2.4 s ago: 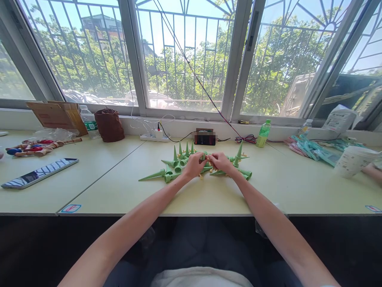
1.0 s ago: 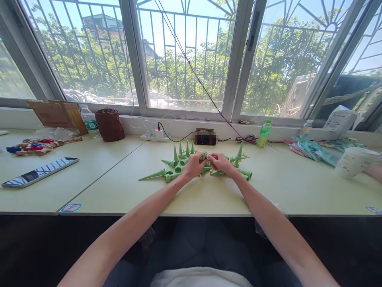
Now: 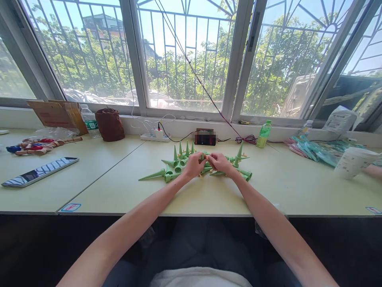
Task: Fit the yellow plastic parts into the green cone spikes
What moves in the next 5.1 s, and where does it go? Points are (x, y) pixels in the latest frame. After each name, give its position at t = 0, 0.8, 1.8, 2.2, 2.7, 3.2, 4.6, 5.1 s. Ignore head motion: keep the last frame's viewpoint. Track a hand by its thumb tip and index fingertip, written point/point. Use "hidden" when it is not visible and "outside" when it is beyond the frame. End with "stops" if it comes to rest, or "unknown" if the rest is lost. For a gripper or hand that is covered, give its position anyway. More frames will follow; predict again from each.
green cone spike: (202, 157) (202, 158) (201, 157) (202, 157) (203, 157) (203, 157) (194, 149) (194, 149)
left hand: (207, 159)/(206, 161) (206, 159)/(206, 160) (205, 159)/(206, 159) (207, 158)/(208, 157) (207, 157)/(208, 156) (208, 158)/(208, 159) (198, 152)/(197, 151) (198, 156)/(197, 152)

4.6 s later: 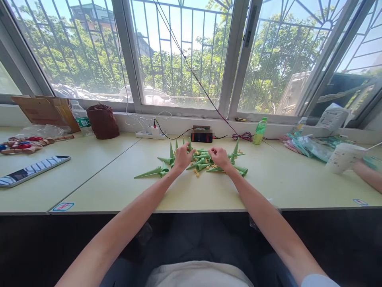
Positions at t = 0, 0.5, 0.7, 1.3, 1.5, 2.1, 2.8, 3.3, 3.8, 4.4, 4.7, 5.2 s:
green cone spike: hidden hidden hidden hidden (202, 161) (198, 156) (203, 154) (204, 156) (197, 152) (196, 151) (198, 147) (200, 150)
left hand: (195, 149)/(193, 148) (194, 154)/(193, 150) (194, 154)/(193, 150) (206, 167)/(202, 166) (205, 171)/(202, 168) (201, 150)/(200, 157) (201, 147)/(199, 158) (208, 155)/(200, 161) (198, 145)/(198, 150) (198, 146)/(197, 151) (200, 148)/(199, 153) (204, 152)/(200, 156)
right hand: (208, 150)/(210, 156) (208, 153)/(208, 157) (208, 153)/(207, 158) (208, 156)/(208, 158) (209, 155)/(208, 158) (211, 146)/(211, 152) (212, 145)/(211, 148) (212, 146)/(210, 148) (199, 166)/(200, 167) (210, 159)/(209, 159) (213, 164)/(213, 165) (213, 163)/(212, 165)

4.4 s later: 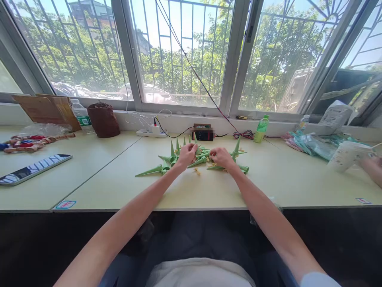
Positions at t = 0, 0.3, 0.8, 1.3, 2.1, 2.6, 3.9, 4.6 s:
small yellow plastic part: hidden hidden (211, 160) (210, 148) (208, 149) stops
left hand: (199, 144)/(198, 149) (201, 146)/(200, 151) (205, 151)/(201, 155) (207, 153)/(201, 156) (207, 151)/(201, 154) (205, 149)/(200, 152) (207, 153)/(201, 156) (207, 152)/(203, 154)
right hand: (211, 157)/(209, 157) (214, 162)/(214, 163) (214, 162)/(213, 163) (210, 146)/(210, 150) (208, 147)/(209, 150) (207, 147)/(209, 149) (207, 149)/(209, 154) (206, 148)/(210, 156)

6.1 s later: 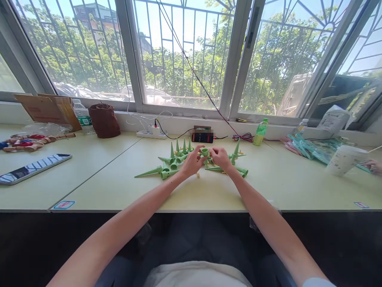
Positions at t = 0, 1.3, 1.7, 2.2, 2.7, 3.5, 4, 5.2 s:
left hand: (207, 157)/(205, 148) (210, 159)/(204, 146) (207, 160)/(207, 146) (206, 161)/(209, 148) (205, 148)/(206, 164) (210, 159)/(204, 159) (207, 157)/(205, 152) (207, 157)/(209, 154)

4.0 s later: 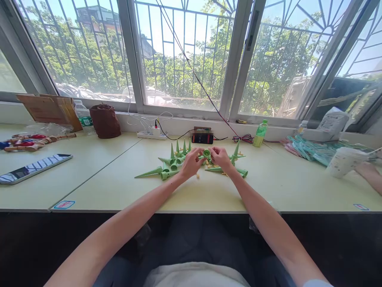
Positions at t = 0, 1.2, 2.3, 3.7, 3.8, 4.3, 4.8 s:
left hand: (207, 158)/(205, 153) (207, 158)/(209, 155) (208, 159)/(206, 153) (207, 160)/(204, 159) (207, 160)/(206, 158) (206, 150)/(207, 163) (209, 157)/(204, 160)

